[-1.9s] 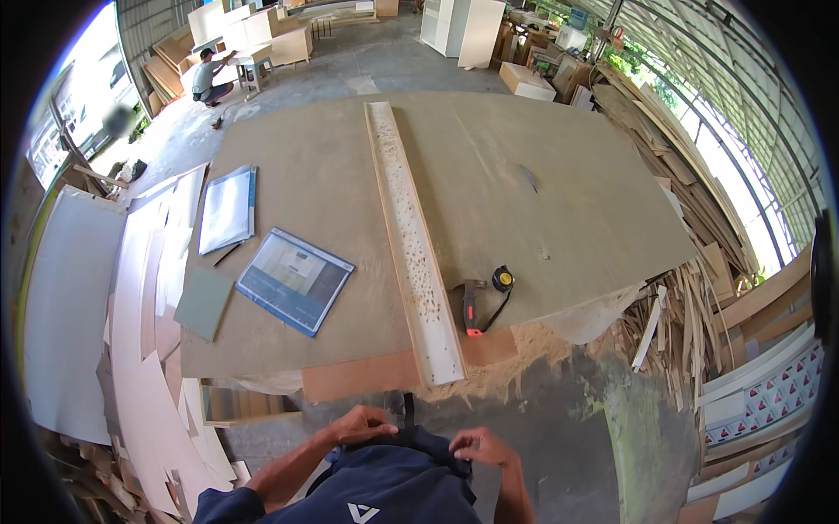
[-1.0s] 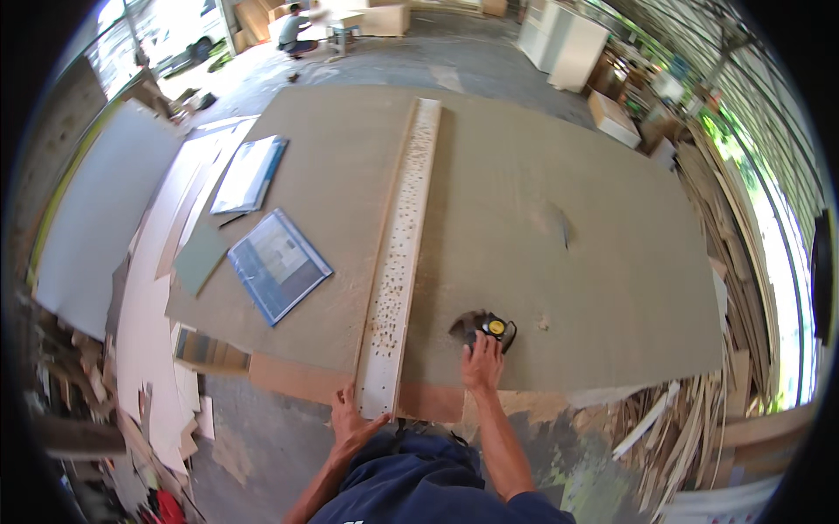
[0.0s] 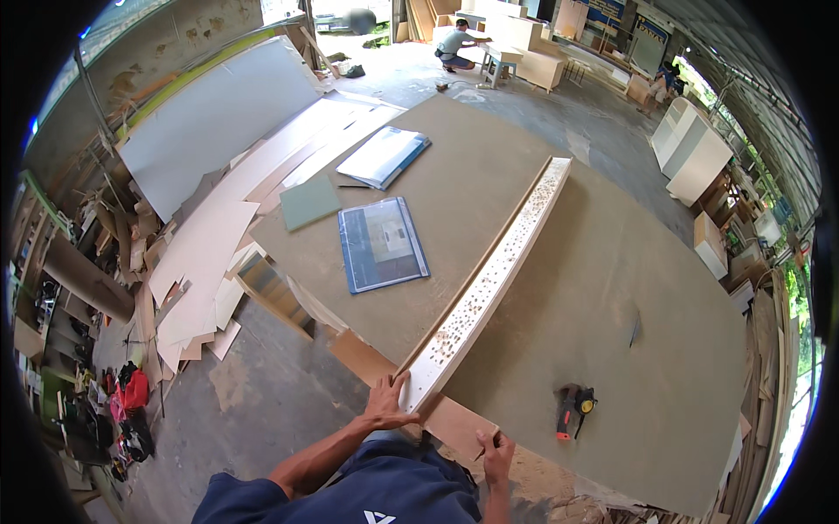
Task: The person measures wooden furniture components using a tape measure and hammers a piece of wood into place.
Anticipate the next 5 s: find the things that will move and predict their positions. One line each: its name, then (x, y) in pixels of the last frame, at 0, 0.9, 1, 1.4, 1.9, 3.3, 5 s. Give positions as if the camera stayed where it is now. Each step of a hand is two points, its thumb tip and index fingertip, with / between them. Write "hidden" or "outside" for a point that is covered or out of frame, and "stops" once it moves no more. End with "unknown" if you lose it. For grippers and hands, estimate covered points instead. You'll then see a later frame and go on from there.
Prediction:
long wooden channel with white lining and crosspiece: (489, 284) (471, 287) (476, 284) (471, 279) (471, 277) (474, 269) (451, 280)
claw hammer with red and black handle: (565, 410) (565, 395) (559, 387) (474, 351) (497, 329) (466, 341) (456, 310)
left hand: (414, 417)/(403, 370) (375, 392)/(391, 376) (376, 388)/(392, 375) (369, 390)/(385, 380) (372, 390)/(388, 382) (371, 383)/(388, 380) (335, 390)/(354, 387)
right hand: (484, 431)/(482, 428) (556, 407)/(567, 410) (550, 395)/(551, 402) (477, 351)/(468, 353) (498, 331)/(489, 331) (460, 339)/(452, 343) (461, 308)/(453, 312)

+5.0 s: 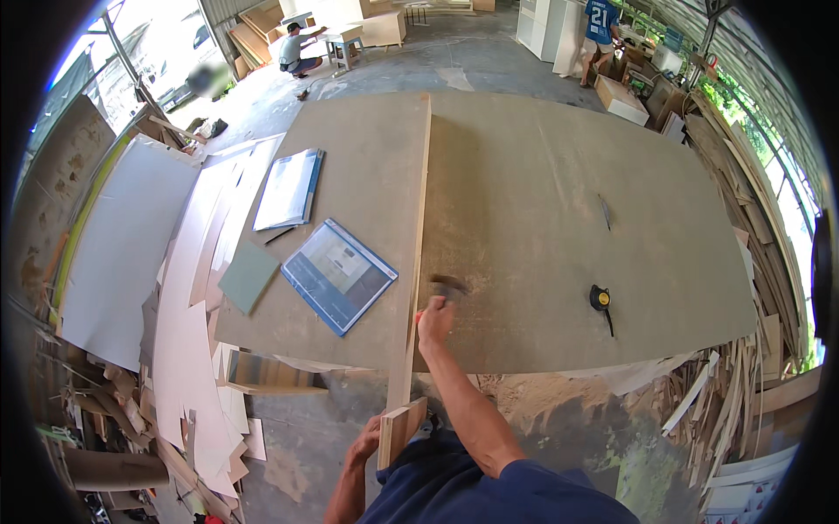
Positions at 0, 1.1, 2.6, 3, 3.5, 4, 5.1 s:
long wooden channel with white lining and crosspiece: (413, 269) (397, 274) (400, 290) (394, 290) (448, 256) (481, 250) (496, 228)
claw hammer with red and black handle: (439, 296) (446, 282) (434, 236) (441, 251) (539, 309) (579, 326) (574, 329)
left hand: (382, 432)/(394, 418) (369, 452)/(385, 438) (332, 468)/(348, 465) (324, 474)/(343, 467) (434, 434)/(416, 388) (502, 405)/(468, 372) (504, 386)/(469, 357)
right hand: (440, 290)/(435, 297) (443, 281)/(437, 291) (445, 235)/(440, 241) (451, 249)/(449, 260) (540, 308)/(535, 310) (574, 332)/(577, 325) (579, 307)/(589, 283)

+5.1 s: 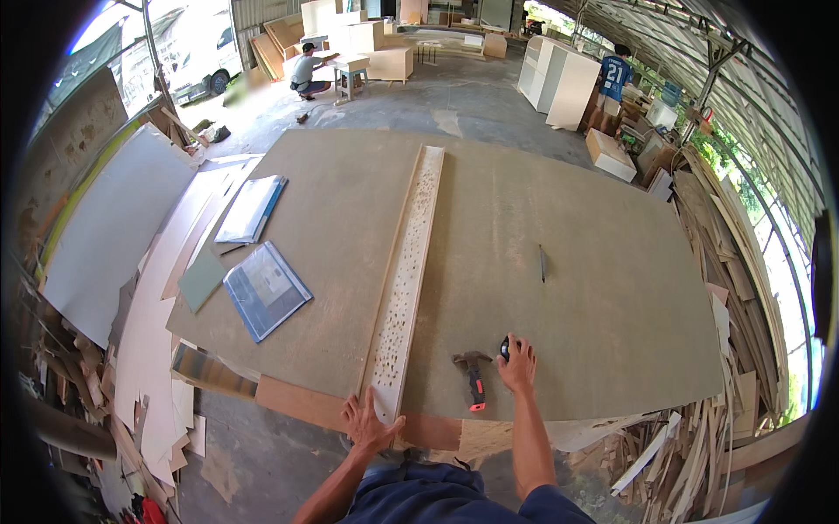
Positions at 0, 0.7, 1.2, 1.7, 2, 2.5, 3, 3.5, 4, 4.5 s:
black and yellow tape measure: (509, 348) (519, 385) (512, 385) (555, 361) (596, 368) (591, 368) (590, 369) (574, 357) (523, 384) (527, 394)
left hand: (402, 423)/(369, 387) (418, 409)/(392, 379) (440, 408)/(413, 377) (426, 405)/(398, 379) (410, 398)/(387, 378) (417, 398)/(398, 378) (420, 393)/(399, 376) (423, 393)/(399, 376) (466, 378)/(458, 369) (510, 397)/(503, 390)
right hand: (499, 358)/(513, 335) (509, 387)/(532, 376) (502, 384)/(525, 375) (544, 362)/(564, 352) (585, 369)/(604, 360) (581, 371)/(600, 360) (579, 373)/(601, 360) (563, 362)/(575, 348) (508, 393)/(514, 374) (514, 404)/(520, 384)

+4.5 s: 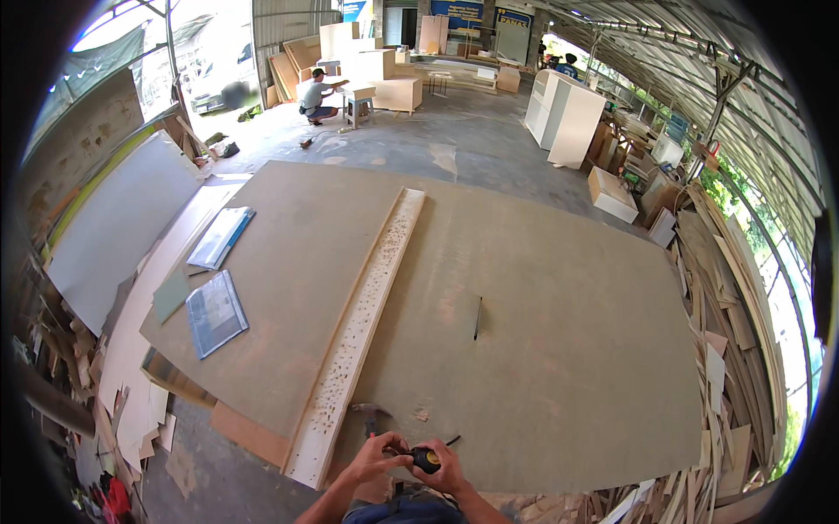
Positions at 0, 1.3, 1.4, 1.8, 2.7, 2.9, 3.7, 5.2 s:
black and yellow tape measure: (426, 458) (525, 424) (524, 422) (491, 418) (290, 488) (242, 492) (155, 412) (146, 271)
left hand: (409, 458)/(405, 449) (350, 426)/(321, 399) (349, 423)/(321, 398) (350, 425)/(325, 398) (232, 480)/(239, 482) (209, 517)/(215, 517) (158, 465)/(161, 466) (140, 268)/(143, 263)
right hand: (412, 465)/(422, 447) (520, 424)/(524, 413) (518, 423)/(521, 412) (483, 415)/(491, 407) (285, 478)/(284, 472) (235, 477)/(236, 477) (149, 399)/(153, 402) (142, 271)/(151, 273)

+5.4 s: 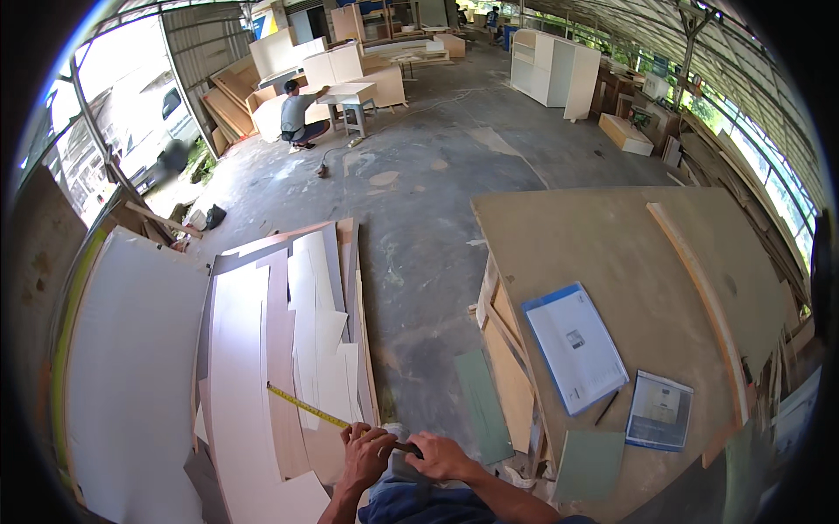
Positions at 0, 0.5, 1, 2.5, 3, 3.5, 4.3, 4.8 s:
black and yellow tape measure: (416, 449) (434, 265) (454, 145) (481, 86) (479, 74) (482, 75) (469, 58) (457, 53)
left hand: (392, 447)/(395, 440) (376, 244)/(379, 241) (402, 138)/(408, 133) (412, 98)/(413, 98) (424, 81)/(424, 81) (433, 82)/(429, 84) (421, 69)/(421, 70) (426, 66)/(426, 67)
right hand: (406, 457)/(411, 443) (426, 270)/(432, 262) (448, 150)/(451, 143) (480, 89)/(480, 89) (477, 75)/(477, 74) (479, 74)/(480, 77) (464, 59)/(466, 60) (456, 52)/(458, 53)

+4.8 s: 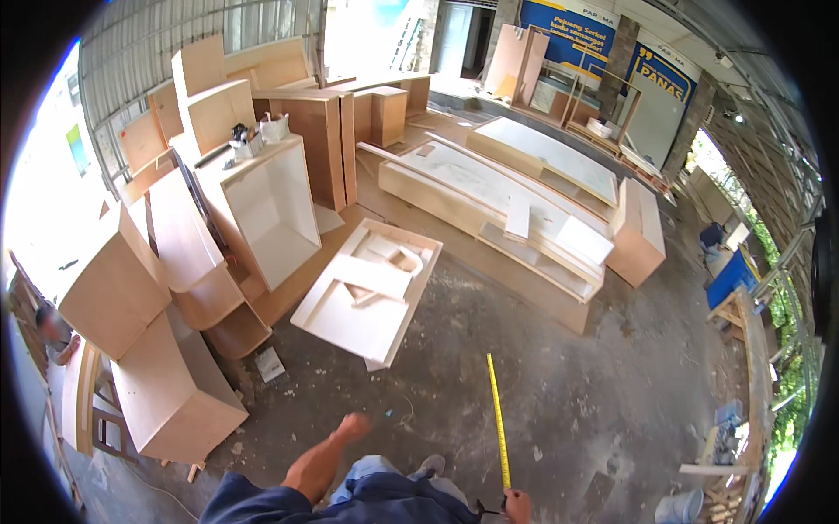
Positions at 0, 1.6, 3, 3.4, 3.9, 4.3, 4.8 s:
black and yellow tape measure: (509, 500) (483, 154) (373, 87) (367, 98) (366, 108) (367, 107) (359, 94)
left hand: (375, 431)/(374, 431) (458, 167)/(456, 167) (392, 192)/(389, 199) (394, 195)/(392, 201) (385, 192)/(383, 197) (389, 198)/(388, 204) (363, 159)/(358, 161)
right hand: (512, 493)/(512, 501) (482, 149)/(483, 148) (376, 87)/(375, 89) (367, 98)/(366, 100) (368, 109)/(368, 110) (369, 107)/(370, 108) (362, 95)/(362, 95)

